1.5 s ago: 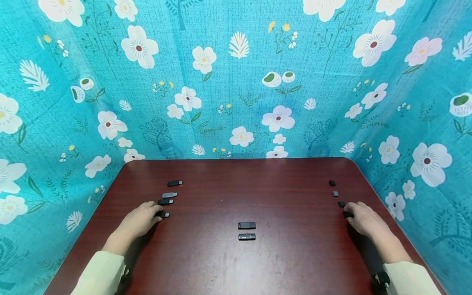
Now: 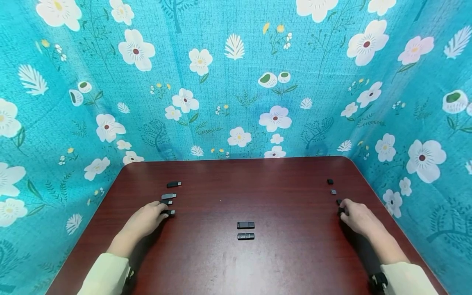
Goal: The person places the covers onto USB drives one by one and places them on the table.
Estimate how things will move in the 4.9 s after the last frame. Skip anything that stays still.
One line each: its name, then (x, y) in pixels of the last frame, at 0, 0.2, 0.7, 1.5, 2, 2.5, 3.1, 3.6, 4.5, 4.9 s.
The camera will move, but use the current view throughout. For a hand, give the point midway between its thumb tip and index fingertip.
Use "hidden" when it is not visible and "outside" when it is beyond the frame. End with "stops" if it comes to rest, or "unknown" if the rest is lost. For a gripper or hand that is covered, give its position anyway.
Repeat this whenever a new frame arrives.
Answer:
dark gray USB drive: (168, 212) (170, 212) (178, 211) (192, 210) (197, 210) (205, 210) (213, 209) (220, 209) (232, 209) (236, 209)
black USB cap: (341, 211) (337, 210) (330, 209) (318, 208) (309, 207) (299, 207) (288, 206) (277, 206) (264, 207) (259, 208)
left hand: (170, 215) (173, 215) (180, 214) (195, 212) (201, 213) (207, 212) (215, 210) (223, 210) (234, 209) (238, 210)
right hand: (346, 211) (343, 211) (335, 211) (322, 210) (314, 209) (304, 208) (292, 206) (282, 207) (269, 208) (264, 209)

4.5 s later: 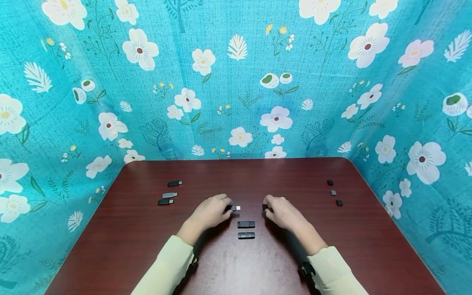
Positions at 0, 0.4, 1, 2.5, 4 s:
dark gray USB drive: (233, 208) (237, 209) (240, 208) stops
black USB cap: (265, 206) (260, 208) (255, 208) (253, 208) (250, 208)
left hand: (235, 209) (239, 209) (241, 209) (244, 210) (246, 210)
right hand: (269, 208) (265, 209) (261, 209) (257, 210) (254, 209)

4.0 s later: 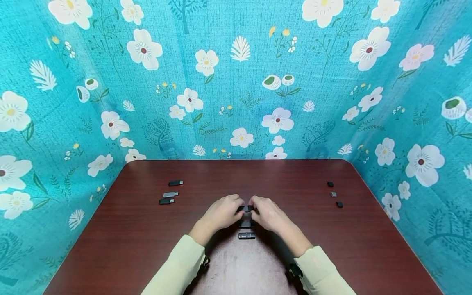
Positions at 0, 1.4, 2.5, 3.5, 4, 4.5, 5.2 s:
left hand: (247, 210) (248, 209) (247, 206) (248, 215) (247, 211) (230, 206) (200, 206)
right hand: (255, 209) (258, 209) (254, 206) (255, 215) (257, 213) (270, 209) (295, 204)

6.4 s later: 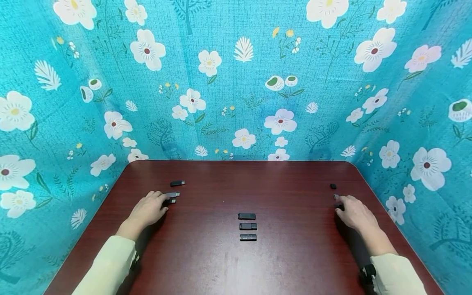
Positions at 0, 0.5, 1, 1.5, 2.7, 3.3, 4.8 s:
black USB drive: (168, 202) (168, 202) (168, 202) (168, 201) (186, 199) (201, 198) (229, 198)
black USB cap: (343, 207) (343, 207) (343, 207) (341, 206) (314, 200) (294, 197) (265, 197)
left hand: (171, 203) (170, 202) (170, 203) (170, 204) (190, 201) (206, 200) (233, 200)
right hand: (342, 206) (346, 207) (347, 208) (346, 207) (316, 201) (298, 199) (268, 199)

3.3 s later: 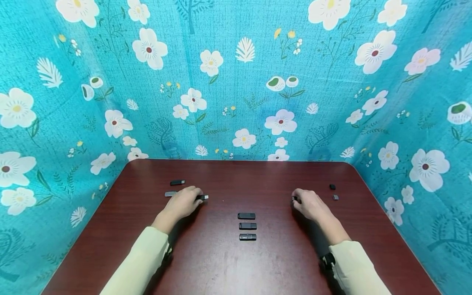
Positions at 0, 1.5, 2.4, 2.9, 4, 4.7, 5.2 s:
black USB drive: (201, 197) (229, 198) (238, 197) (239, 198) stops
black USB cap: (294, 197) (265, 197) (254, 198) (250, 198) stops
left hand: (206, 200) (233, 200) (242, 199) (243, 199) (244, 201) stops
right hand: (298, 199) (268, 198) (257, 200) (254, 200) stops

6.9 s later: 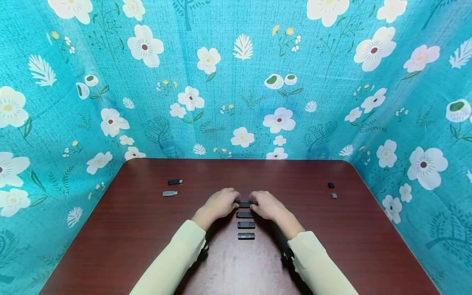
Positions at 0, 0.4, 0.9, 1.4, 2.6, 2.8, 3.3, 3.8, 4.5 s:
left hand: (243, 202) (227, 198) (210, 197) (194, 196) (172, 193) stops
right hand: (254, 203) (267, 200) (282, 198) (297, 197) (337, 198) stops

